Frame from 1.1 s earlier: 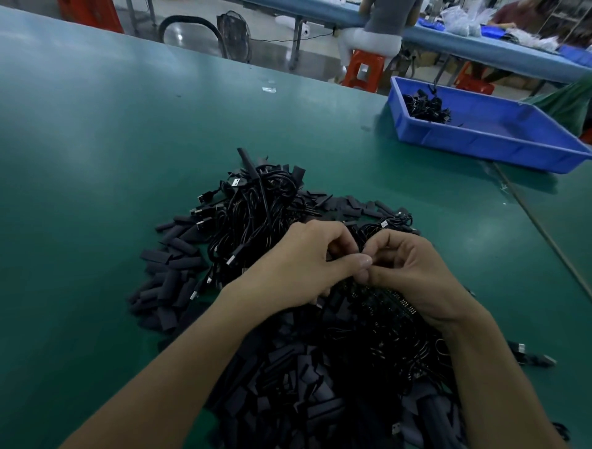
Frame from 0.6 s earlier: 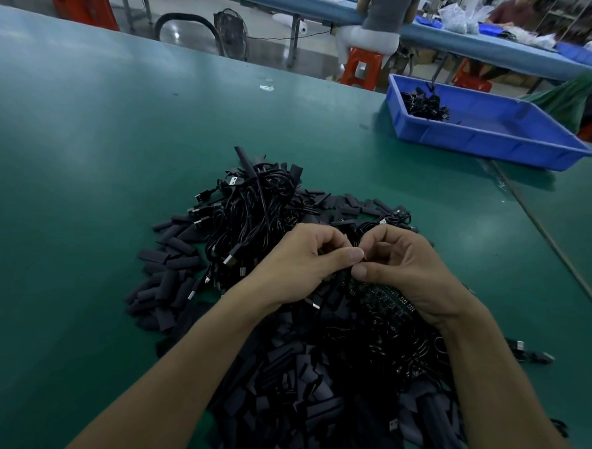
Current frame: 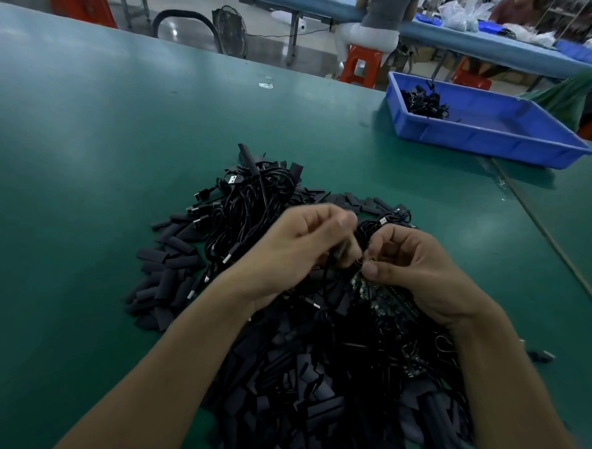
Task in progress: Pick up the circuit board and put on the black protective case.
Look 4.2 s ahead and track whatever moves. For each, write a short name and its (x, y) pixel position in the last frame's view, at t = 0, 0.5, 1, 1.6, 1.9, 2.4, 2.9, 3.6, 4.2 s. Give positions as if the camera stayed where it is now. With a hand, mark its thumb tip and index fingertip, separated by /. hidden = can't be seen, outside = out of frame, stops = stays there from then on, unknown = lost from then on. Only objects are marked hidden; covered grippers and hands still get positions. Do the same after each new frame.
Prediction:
small green circuit board with black cable: (346, 243) (301, 185) (317, 207) (317, 208) (320, 212) (322, 218) (320, 220) (324, 222) (324, 224)
black protective sleeve: hidden hidden hidden (343, 216) (352, 218) (355, 223) (351, 225) (353, 226) (353, 230)
long green circuit board strip with cables: (385, 298) (363, 366) stops
left hand: (351, 219)/(354, 244) (282, 188)/(307, 185) (300, 207)/(304, 209) (304, 211)/(308, 205) (306, 211)/(309, 209) (306, 215)/(313, 212) (306, 211)/(312, 213) (311, 212)/(315, 217) (313, 212)/(316, 218)
right hand: (357, 274)/(370, 255) (330, 272)/(334, 261) (320, 275)/(326, 267) (351, 218)/(339, 206) (334, 222)/(341, 204) (335, 225)/(339, 210) (336, 236)/(334, 211) (340, 230)/(336, 213) (340, 240)/(335, 219)

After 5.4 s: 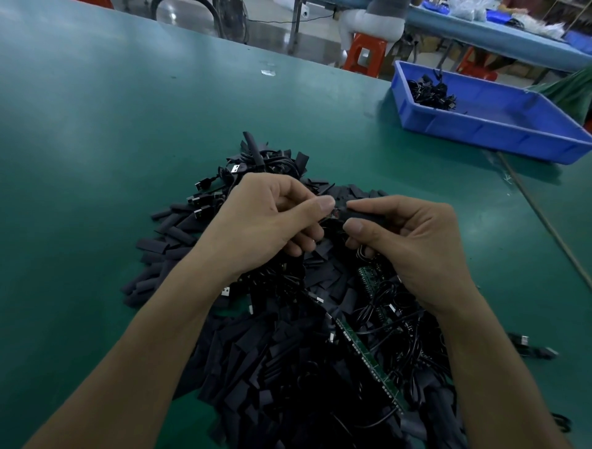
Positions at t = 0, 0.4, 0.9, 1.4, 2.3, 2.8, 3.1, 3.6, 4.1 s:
black protective sleeve: (363, 219) (364, 220) (368, 221) (370, 224) (369, 227) (370, 226) (368, 226) (360, 225) (351, 195)
left hand: (331, 203)/(320, 215) (323, 210)/(321, 229) (328, 213)/(327, 230) (332, 214)/(328, 232) (331, 218)/(325, 235) (336, 213)/(324, 231) (333, 215)/(327, 231) (334, 215)/(331, 234) (332, 213)/(333, 230)
right hand: (348, 222)/(347, 204) (343, 227)/(345, 204) (342, 219)/(348, 205) (344, 230)/(349, 206) (346, 228)/(350, 208) (346, 225)/(352, 208) (344, 225)/(350, 210) (330, 226)/(335, 202) (351, 194)/(369, 175)

